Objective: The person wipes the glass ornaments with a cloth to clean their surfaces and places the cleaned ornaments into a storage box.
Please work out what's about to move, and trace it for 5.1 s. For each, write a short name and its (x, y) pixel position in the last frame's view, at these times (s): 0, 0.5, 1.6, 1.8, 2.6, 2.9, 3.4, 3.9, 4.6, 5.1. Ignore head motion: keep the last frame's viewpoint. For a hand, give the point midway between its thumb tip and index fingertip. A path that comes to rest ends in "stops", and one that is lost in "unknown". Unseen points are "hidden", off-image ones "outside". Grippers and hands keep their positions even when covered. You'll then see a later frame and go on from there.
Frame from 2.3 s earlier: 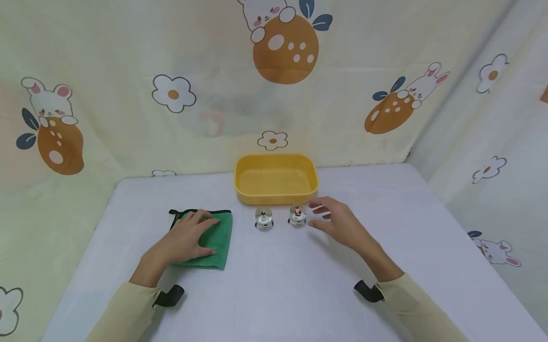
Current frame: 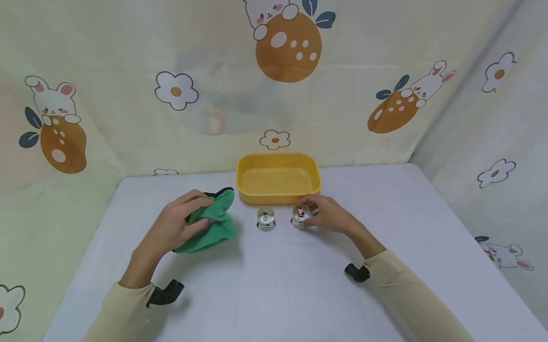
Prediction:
green cleaning cloth: (209, 223) (211, 221) (224, 214) (227, 214) (228, 215) (240, 215) (251, 210) (246, 208) (246, 209) (248, 213)
snow globe with red figure: (301, 217) (304, 213) (296, 196) (294, 197) (285, 200) (277, 204) (274, 200) (266, 198) stops
left hand: (224, 211) (225, 208) (236, 200) (238, 201) (239, 201) (249, 201) (264, 199) stops
right hand: (307, 215) (309, 212) (300, 200) (297, 199) (288, 203) (283, 204) (279, 204) (273, 201) (278, 194) (280, 193)

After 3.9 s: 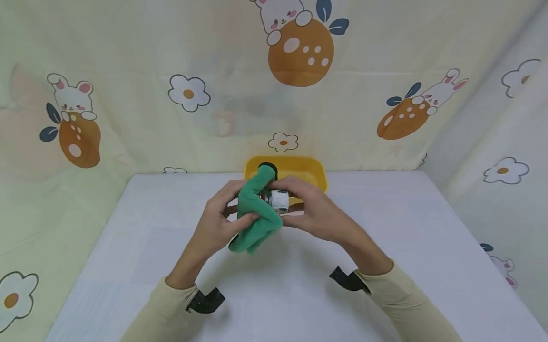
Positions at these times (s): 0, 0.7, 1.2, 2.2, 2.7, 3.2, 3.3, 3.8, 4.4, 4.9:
right hand: (280, 204) (286, 197) (287, 196) (287, 192) (283, 193) (282, 194) stops

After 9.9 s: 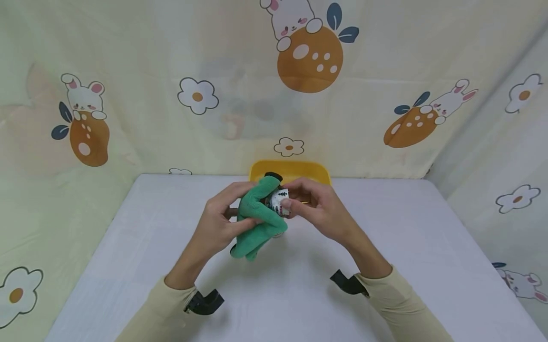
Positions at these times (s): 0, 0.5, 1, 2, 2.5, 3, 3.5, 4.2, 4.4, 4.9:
right hand: (291, 197) (288, 198) (286, 201) (287, 211) (288, 206) (289, 199) (290, 195) (289, 200) (288, 202) (287, 205)

